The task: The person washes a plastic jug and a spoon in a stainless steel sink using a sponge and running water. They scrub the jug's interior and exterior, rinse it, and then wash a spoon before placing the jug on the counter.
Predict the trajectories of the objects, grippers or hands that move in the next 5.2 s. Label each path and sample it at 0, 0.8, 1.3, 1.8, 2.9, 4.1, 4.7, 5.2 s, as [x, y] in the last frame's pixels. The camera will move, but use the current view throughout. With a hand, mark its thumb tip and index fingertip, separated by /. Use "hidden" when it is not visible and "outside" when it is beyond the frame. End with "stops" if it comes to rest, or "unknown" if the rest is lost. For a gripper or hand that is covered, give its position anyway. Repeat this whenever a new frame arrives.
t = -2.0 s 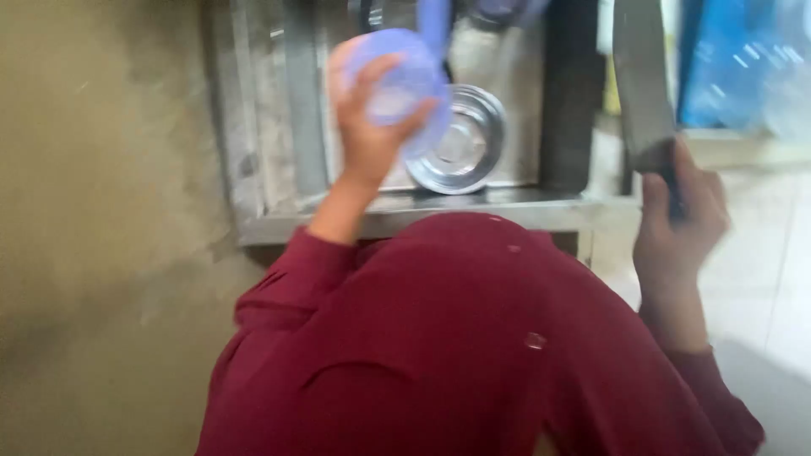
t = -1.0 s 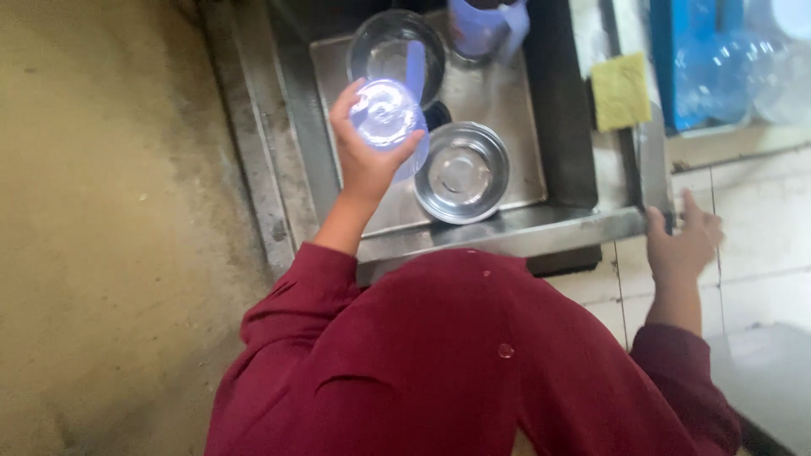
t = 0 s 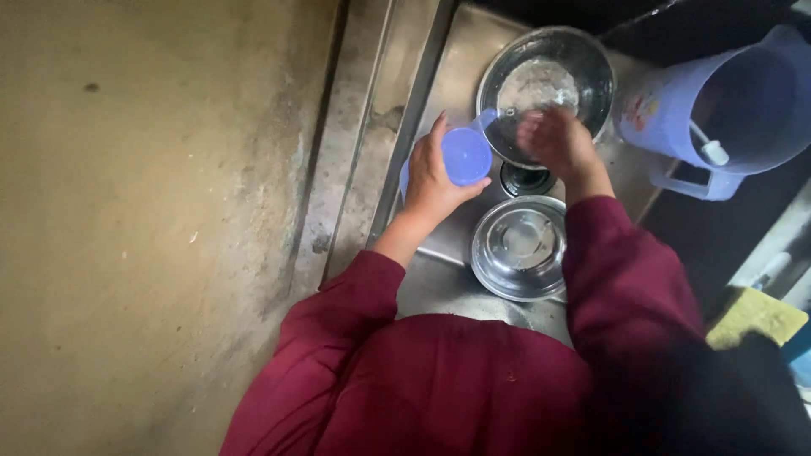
translucent purple plastic jug: [456, 158] [492, 170] [490, 191] [501, 223] [506, 264] [507, 267] [518, 235] [510, 265]
left hand: [486, 184]/[442, 117] [510, 200]/[497, 122] [508, 219]/[482, 141] [519, 253]/[488, 175] [539, 285]/[489, 239] [545, 282]/[518, 247] [444, 183]/[483, 161] [466, 179]/[482, 177]
right hand: [549, 104]/[526, 113] [509, 240]/[522, 211] unknown

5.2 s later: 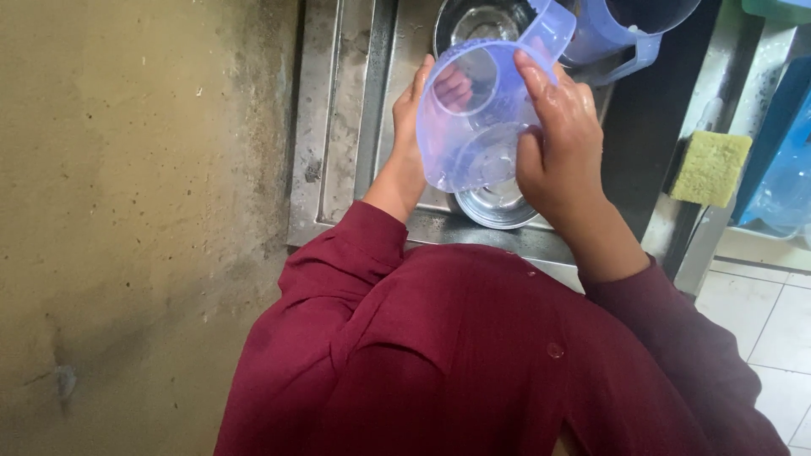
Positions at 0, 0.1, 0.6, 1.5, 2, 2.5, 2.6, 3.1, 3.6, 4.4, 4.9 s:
translucent purple plastic jug: [482, 111] [485, 113] [499, 119] [521, 126] [498, 108] [502, 99] [491, 118] [480, 115] [458, 135] [469, 145] [492, 134]
yellow sponge: [710, 168] [710, 168] [710, 168] [710, 168] [703, 149] [514, 117] [548, 113] [494, 129] [481, 119] [517, 133] [506, 165]
left hand: [431, 62]/[445, 70] [436, 63]/[421, 77] [439, 58]/[432, 57] [458, 90]/[500, 108] [506, 154]/[471, 59] [509, 149]/[494, 71] [504, 158]/[491, 81] [492, 164]/[474, 85] [477, 174]/[456, 91] [486, 182]/[460, 105] [517, 173]/[477, 109]
right hand: [538, 131]/[519, 64] [543, 131]/[523, 63] [561, 139]/[538, 73] [555, 165]/[560, 131] [654, 169]/[701, 147] [529, 154]/[521, 129] [538, 145]/[534, 127] [509, 156]/[499, 143] [489, 155]/[472, 129] [516, 159]/[503, 142] [522, 180]/[513, 178]

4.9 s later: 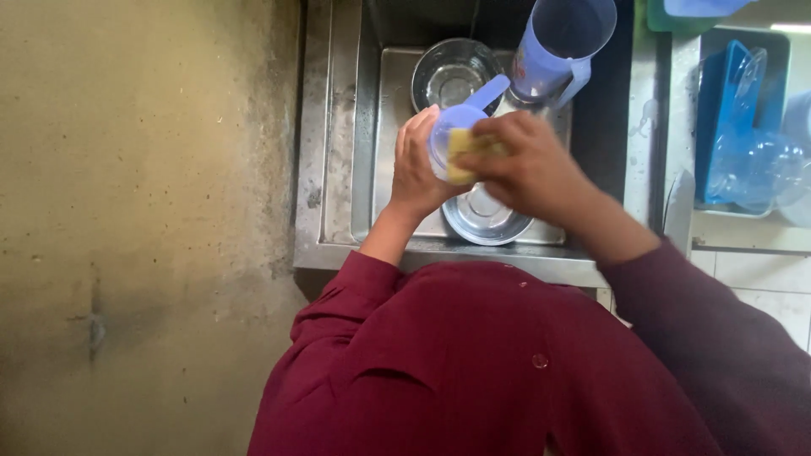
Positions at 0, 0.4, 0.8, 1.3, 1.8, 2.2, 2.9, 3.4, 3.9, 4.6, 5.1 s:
translucent purple plastic jug: [454, 137] [494, 142] [502, 146] [494, 130] [493, 134] [494, 123] [487, 129] [486, 120] [474, 126] [464, 62] [476, 23]
yellow sponge: [466, 155] [526, 133] [541, 112] [507, 145] [521, 124] [491, 144] [502, 140] [483, 133] [526, 135] [641, 146] [651, 160]
left hand: [482, 169]/[436, 116] [520, 177]/[478, 117] [526, 180]/[486, 119] [519, 166]/[476, 113] [521, 169]/[481, 113] [515, 166]/[471, 112] [517, 166]/[472, 109] [502, 152]/[462, 108] [495, 162]/[442, 100] [488, 69]/[443, 12] [496, 29]/outside
right hand: [486, 171]/[477, 169] [524, 170]/[511, 138] [521, 148]/[523, 131] [507, 167]/[510, 157] [513, 155]/[509, 132] [496, 165]/[491, 150] [500, 160]/[508, 155] [485, 160]/[482, 136] [526, 155]/[531, 145] [624, 152]/[660, 133] outside

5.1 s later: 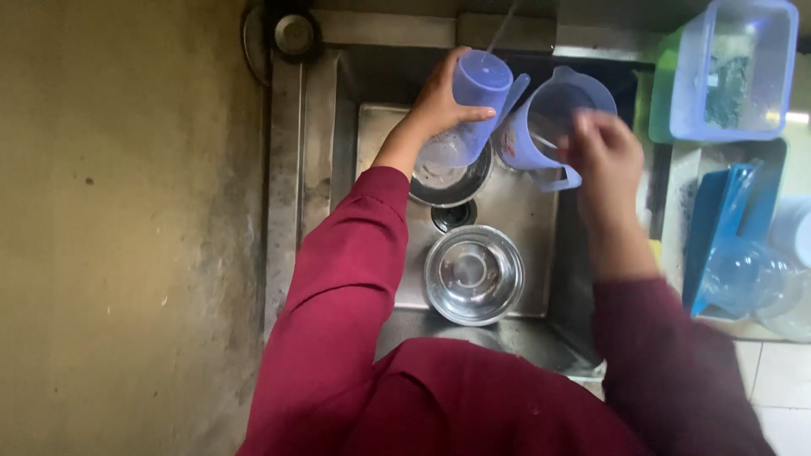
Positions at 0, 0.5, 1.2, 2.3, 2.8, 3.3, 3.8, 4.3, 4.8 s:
translucent purple plastic jug: [469, 108] [471, 99] [468, 92] [391, 196] [391, 207] [446, 178] [487, 197] [512, 201] [490, 205]
left hand: [490, 118]/[468, 50] [489, 114]/[471, 40] [481, 127]/[458, 43] [414, 213]/[382, 165] [401, 190]/[368, 168] [356, 178]/[373, 145] [330, 224]/[383, 200] [339, 231]/[380, 214] [344, 226]/[384, 218]
right hand: [578, 122]/[578, 118] [492, 42]/[489, 54] [489, 33]/[476, 52] [436, 151]/[429, 151] [427, 167]/[425, 176] [508, 169]/[505, 185] [526, 211]/[523, 216] [522, 239]/[517, 241] [501, 247]/[499, 244]

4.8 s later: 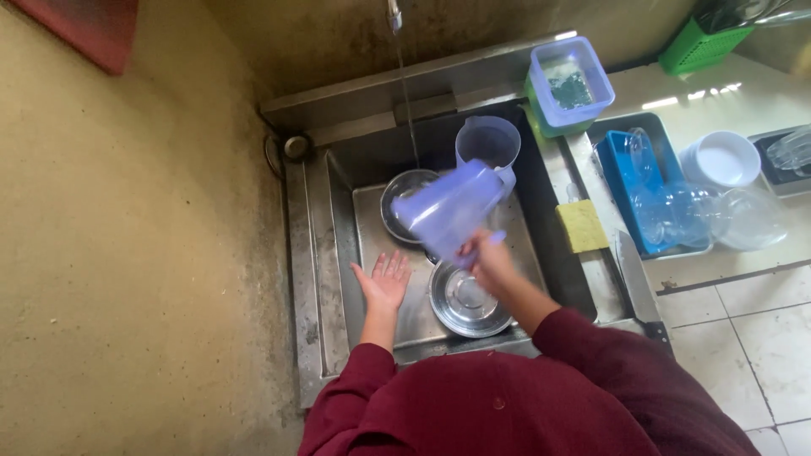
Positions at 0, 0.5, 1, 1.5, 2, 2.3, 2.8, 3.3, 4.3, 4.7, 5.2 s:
translucent purple plastic jug: [451, 210] [445, 228] [434, 227] [422, 267] [438, 262] [481, 202] [487, 190] [482, 191] [488, 189] [477, 191] [470, 203]
left hand: [351, 261]/[382, 252] [348, 269]/[378, 266] [349, 261]/[379, 258] [359, 260]/[387, 257] [368, 264]/[400, 257] [369, 267]/[397, 259] [370, 271]/[396, 261] [367, 270]/[395, 260] [373, 268]/[399, 258] [381, 266]/[408, 258] [390, 264]/[416, 253]
right hand: [471, 240]/[469, 238] [468, 255]/[466, 251] [468, 253]/[466, 250] [471, 260]/[471, 257] [485, 256]/[484, 249] [502, 227]/[504, 222] [505, 219]/[505, 217] [499, 223]/[499, 223] [507, 222]/[511, 224] [513, 215]/[514, 210] [512, 221]/[513, 215]

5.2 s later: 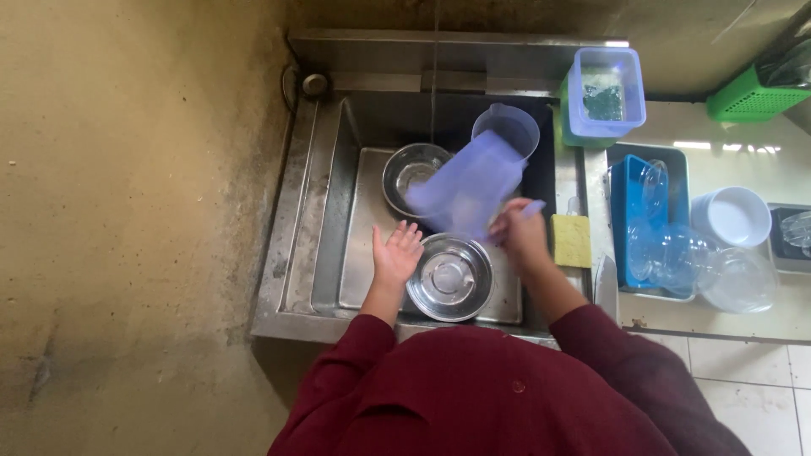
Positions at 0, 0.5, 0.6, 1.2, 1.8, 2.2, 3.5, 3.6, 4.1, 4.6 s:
translucent purple plastic jug: [469, 185] [501, 169] [457, 204] [444, 229] [455, 194] [430, 225] [398, 240] [400, 241] [400, 234] [427, 199]
left hand: [374, 224]/[403, 221] [362, 218]/[397, 212] [362, 215]/[399, 209] [362, 214]/[397, 209] [363, 223]/[396, 221] [351, 218]/[386, 215] [321, 214]/[355, 214] stops
right hand: [504, 214]/[507, 209] [507, 208]/[510, 203] [491, 225]/[492, 219] [489, 232]/[490, 223] [496, 217]/[501, 211] [474, 243]/[475, 239] [442, 258]/[447, 255] [436, 261]/[440, 257] [438, 254]/[443, 247] [459, 232]/[467, 225]

